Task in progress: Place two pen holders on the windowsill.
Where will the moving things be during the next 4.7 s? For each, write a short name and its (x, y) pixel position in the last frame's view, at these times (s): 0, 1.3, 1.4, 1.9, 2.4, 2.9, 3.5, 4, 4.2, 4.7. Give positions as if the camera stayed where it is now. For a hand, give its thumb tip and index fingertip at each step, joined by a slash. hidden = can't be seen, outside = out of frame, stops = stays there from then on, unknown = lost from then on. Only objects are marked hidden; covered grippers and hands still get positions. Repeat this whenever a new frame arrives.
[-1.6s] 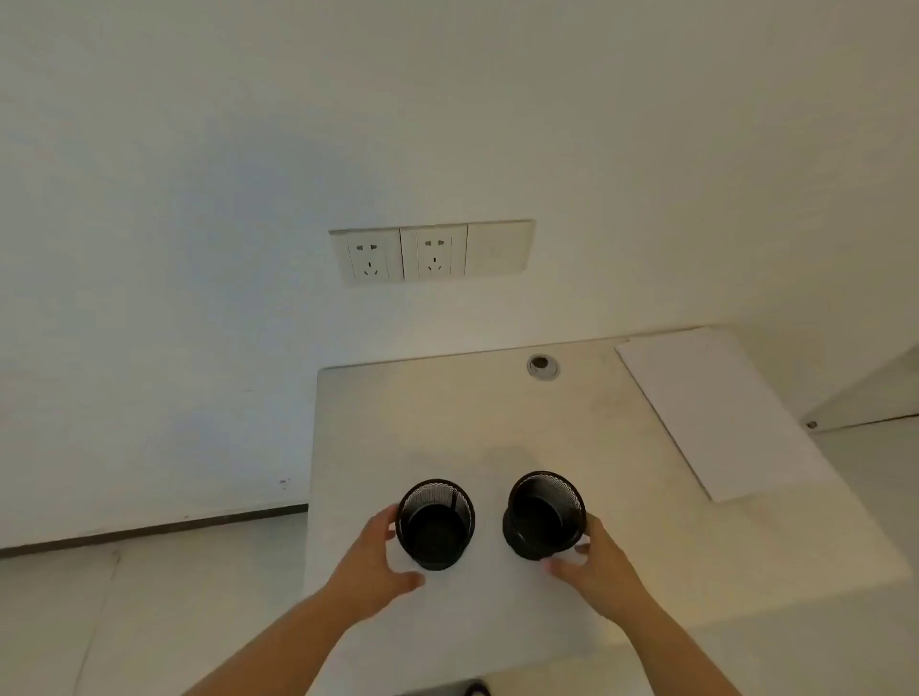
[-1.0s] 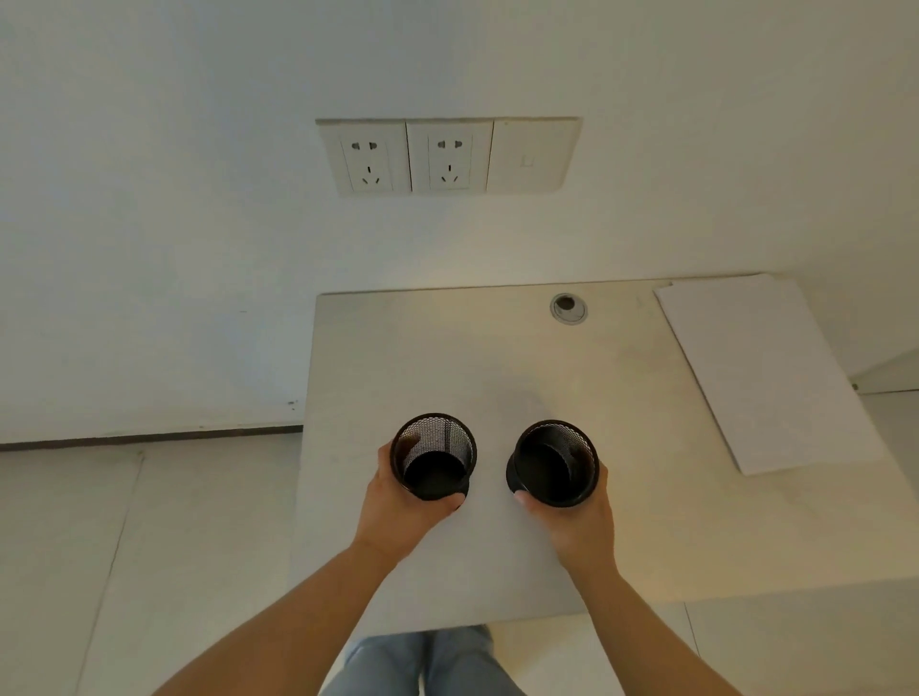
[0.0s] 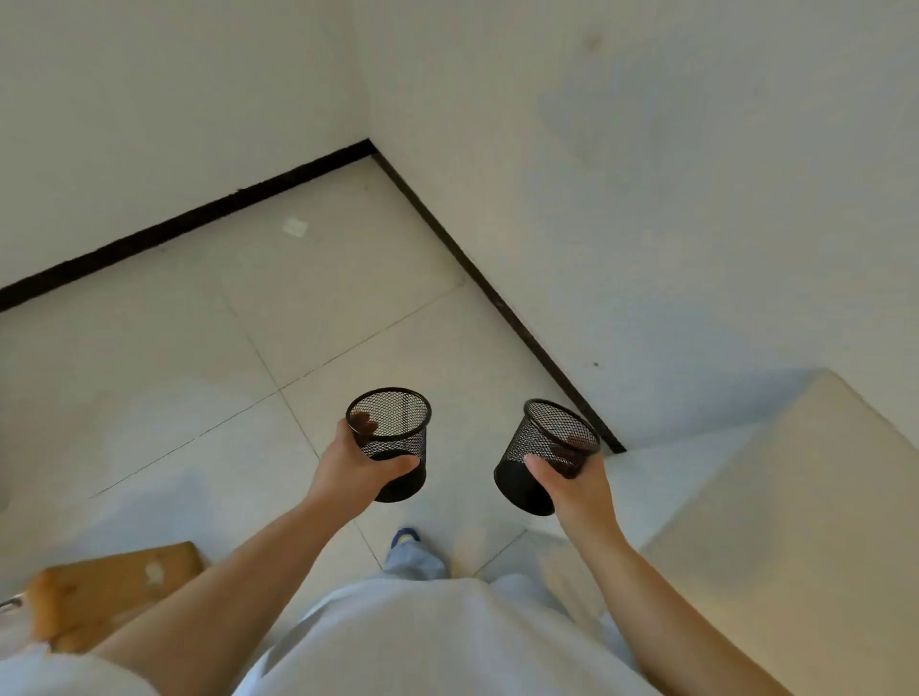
black mesh pen holder: (389, 442) outside outside outside outside outside outside outside outside outside
black mesh pen holder: (546, 455) outside outside outside outside outside outside outside outside outside
left hand: (414, 455)/(373, 419) outside outside outside outside outside outside outside outside outside
right hand: (522, 460)/(551, 434) outside outside outside outside outside outside outside outside outside

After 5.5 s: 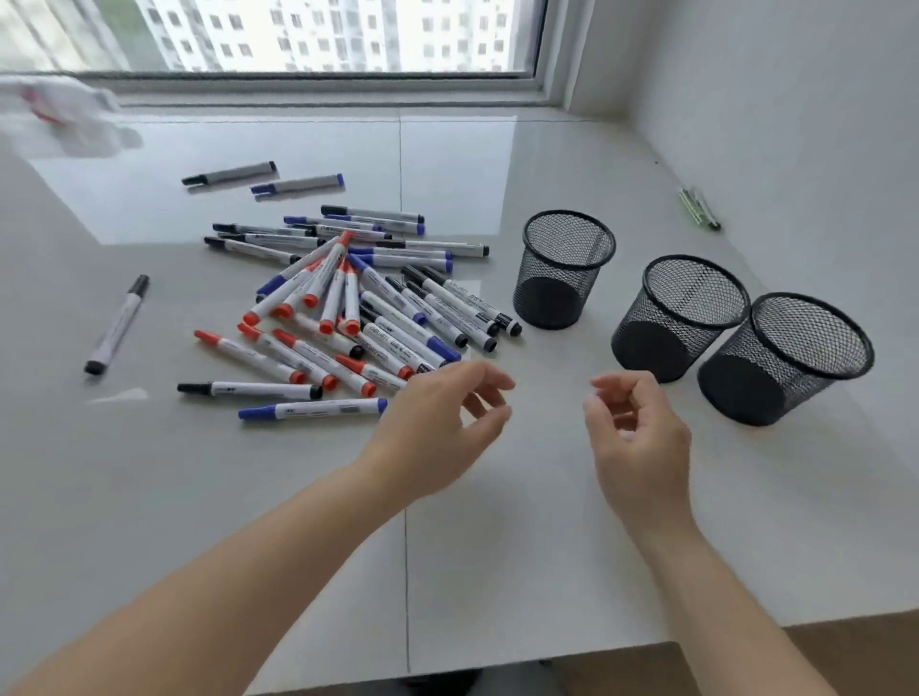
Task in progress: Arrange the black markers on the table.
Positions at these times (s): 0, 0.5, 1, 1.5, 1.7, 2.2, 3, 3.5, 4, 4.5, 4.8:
bunch of black-capped markers: (395, 349) (395, 349) (395, 349) (418, 350) (418, 349) (423, 360) (359, 292) outside outside outside outside
bunch of black-capped markers: (459, 301) (459, 301) (459, 301) (452, 287) (453, 292) (463, 288) (454, 316) (39, 520) outside (47, 538) (47, 538)
left hand: (506, 407)/(516, 387) (370, 327)/(382, 317) (403, 340)/(421, 320) (402, 344)/(424, 312) (396, 334)/(419, 305) (410, 310)/(399, 294) (360, 308)/(335, 238) outside outside outside (17, 361)/(72, 317)
right hand: (590, 396)/(590, 387) (470, 306)/(466, 293) (443, 302)/(463, 275) (450, 301)/(476, 288) (448, 300)/(474, 289) (455, 299)/(480, 294) (429, 324)/(432, 318) (20, 581)/(28, 551) outside/(24, 444) (104, 424)/(107, 383) (193, 379)/(210, 352)

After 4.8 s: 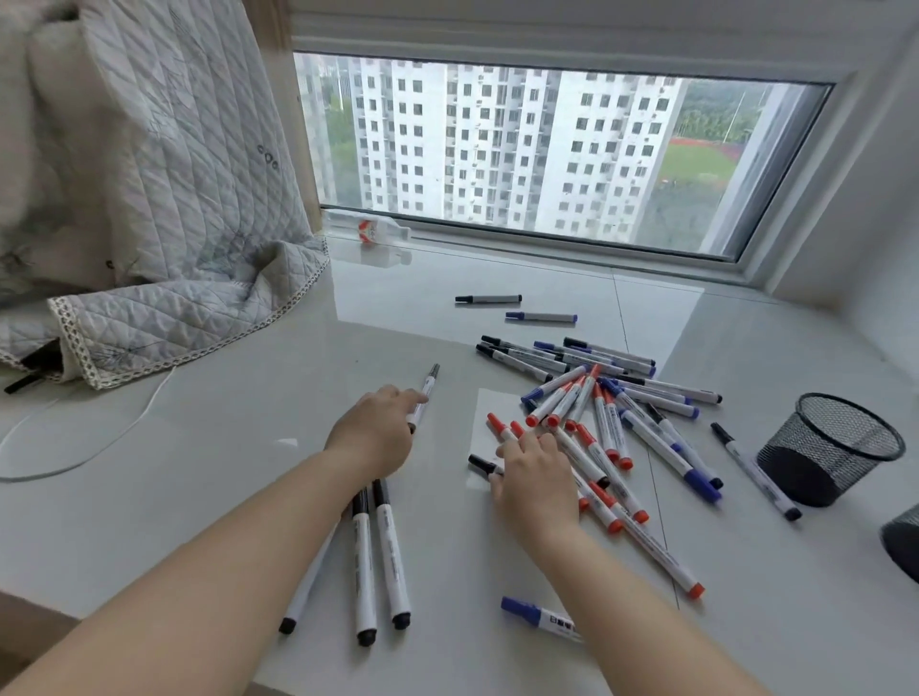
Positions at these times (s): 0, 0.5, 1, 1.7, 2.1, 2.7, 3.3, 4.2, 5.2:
black-capped white marker: (424, 397) (426, 397) (498, 354) (513, 356) (509, 360) (451, 421) (262, 485) hidden hidden
black-capped white marker: (491, 469) (546, 413) (693, 410) (725, 432) (721, 438) (553, 544) (437, 545) (387, 540) hidden
black-capped white marker: (755, 471) (755, 471) (735, 455) (710, 437) (705, 431) (540, 574) (436, 569) (413, 578) (413, 578)
pair of black-capped markers: hidden hidden hidden hidden hidden (521, 350) (521, 350) (521, 350) (545, 345)
black-capped white marker: (579, 455) (579, 455) (579, 455) (579, 455) (579, 455) (579, 455) (579, 455) (579, 455) (631, 379)
left hand: (397, 412)/(425, 389) (426, 404)/(429, 403) (491, 358)/(492, 360) (522, 359)/(515, 349) (513, 356)/(501, 360) (472, 426)/(467, 432) (256, 508)/(261, 481) (363, 436)/(332, 400) (516, 345)/(525, 335)
right hand: (493, 458)/(500, 439) (534, 412)/(539, 419) (680, 413)/(682, 422) (734, 439)/(738, 425) (731, 438)/(729, 434) (506, 513)/(526, 516) (418, 516)/(439, 490) (504, 462)/(500, 445) (653, 378)/(637, 377)

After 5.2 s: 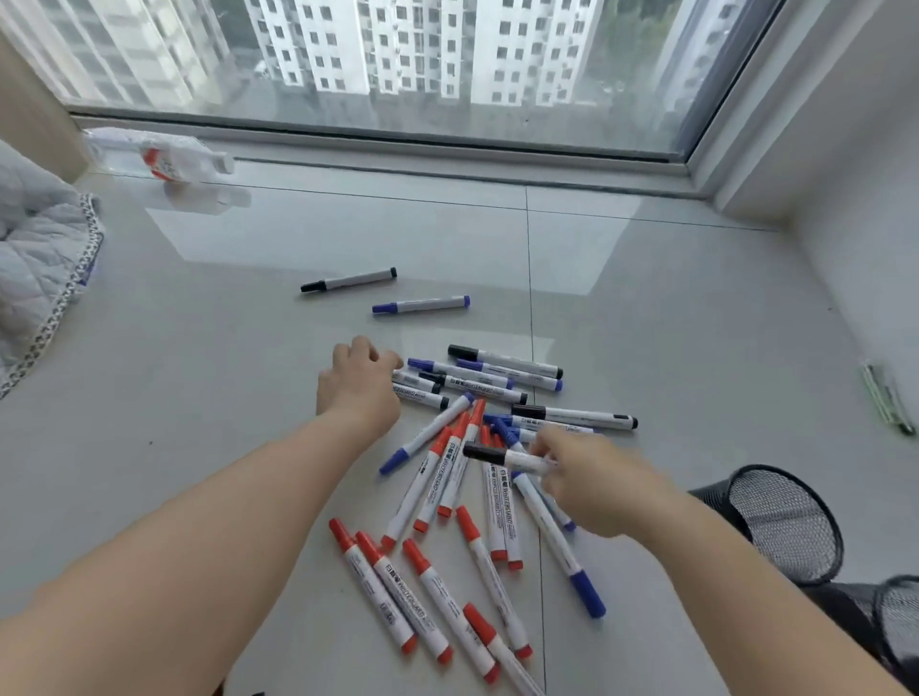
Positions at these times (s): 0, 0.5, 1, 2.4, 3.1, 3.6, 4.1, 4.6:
pair of black-capped markers: (414, 389) (417, 381) (322, 382) outside outside hidden hidden hidden
black-capped white marker: (517, 461) (561, 400) (557, 377) outside outside outside stops
black-capped white marker: (574, 416) (550, 413) (544, 391) outside outside outside stops
left hand: (380, 382)/(396, 355) (392, 374)/(395, 369) (336, 389)/(308, 409) outside/(40, 662) outside/(35, 651) (202, 478)/(219, 435) (418, 371)/(426, 364) (470, 377)/(463, 367)
right hand: (543, 465)/(526, 455) (593, 411)/(576, 401) (550, 413)/(563, 408) outside/(318, 675) outside/(296, 673) (407, 508)/(421, 487) (527, 353)/(528, 347) (486, 348)/(495, 347)

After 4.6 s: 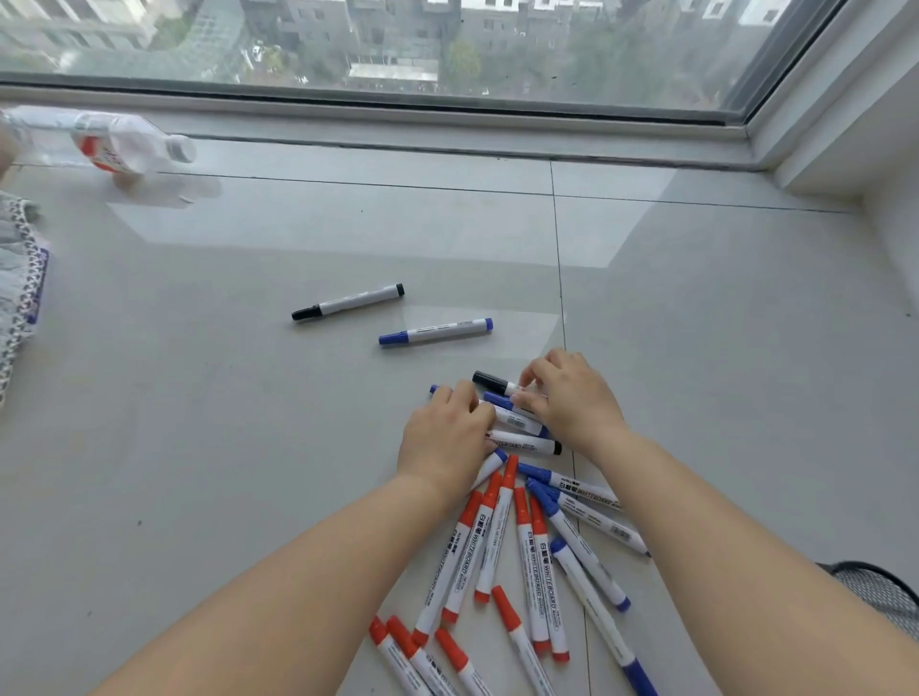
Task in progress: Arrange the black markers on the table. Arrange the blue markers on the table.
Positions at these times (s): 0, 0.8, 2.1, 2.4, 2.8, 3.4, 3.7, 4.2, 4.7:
black-capped white marker: (510, 439) (250, 395) outside outside outside outside stops
black-capped white marker: (514, 390) (458, 332) outside outside outside outside stops
black-capped white marker: (347, 301) (347, 301) outside outside outside outside stops
blue-capped white marker: outside outside outside outside outside outside outside outside (619, 667)
blue-capped white marker: (488, 466) (488, 466) (488, 466) (488, 466) (488, 466) (488, 466) (488, 466) (488, 466) (461, 485)
left hand: (496, 426)/(486, 410) (249, 406)/(249, 406) outside outside outside outside outside outside (430, 529)/(429, 503)
right hand: (512, 385)/(521, 378) (406, 320)/(419, 314) outside outside outside outside outside outside (612, 654)/(608, 636)

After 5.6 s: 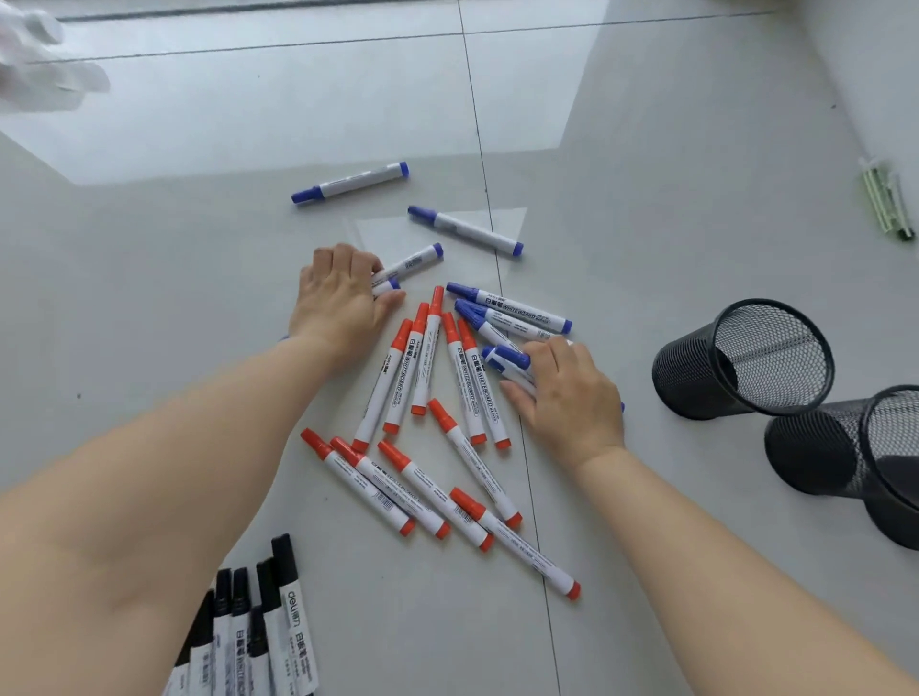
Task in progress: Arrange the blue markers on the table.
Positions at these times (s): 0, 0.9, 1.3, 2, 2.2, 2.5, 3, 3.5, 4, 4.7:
blue-capped white marker: (524, 379) (473, 514) (446, 568) (448, 567) (441, 576) (445, 576) (486, 617) (486, 617) hidden hidden
pair of blue-capped markers: (534, 364) (477, 525) (446, 583) (447, 575) (440, 584) (443, 580) (456, 609) (456, 609) hidden hidden
blue-capped white marker: (376, 291) (395, 564) (407, 633) (412, 595) (407, 592) (399, 583) (398, 608) (398, 608) hidden hidden
blue-capped white marker: (402, 267) (389, 484) (383, 575) (411, 576) (403, 573) (403, 569) (406, 594) (406, 594) hidden hidden
blue-capped white marker: (465, 231) (497, 148) stops
blue-capped white marker: (350, 182) (350, 182) (350, 182) (350, 182) (350, 182) (350, 182) (350, 182) (350, 182) (368, 180) (420, 143)
pair of blue-capped markers: (511, 316) (511, 316) (511, 316) (511, 316) (511, 316) (511, 316) (511, 316) (511, 316) (493, 315) (589, 69)
left hand: (398, 283)/(374, 265) (399, 508)/(399, 574) (404, 611)/(394, 650) (404, 613)/(367, 559) (401, 612)/(356, 562) (403, 609)/(342, 560) (342, 494)/(295, 431) (319, 264)/(304, 231) (358, 201)/(348, 173) (412, 149)/(399, 159)
right hand: (508, 387)/(532, 361) (443, 575)/(445, 580) (425, 632)/(437, 589) (432, 645)/(453, 569) (427, 644)/(450, 572) (428, 646)/(452, 565) (455, 583)/(453, 525) (535, 305)/(533, 282) (485, 312)/(495, 290) (594, 82)/(600, 85)

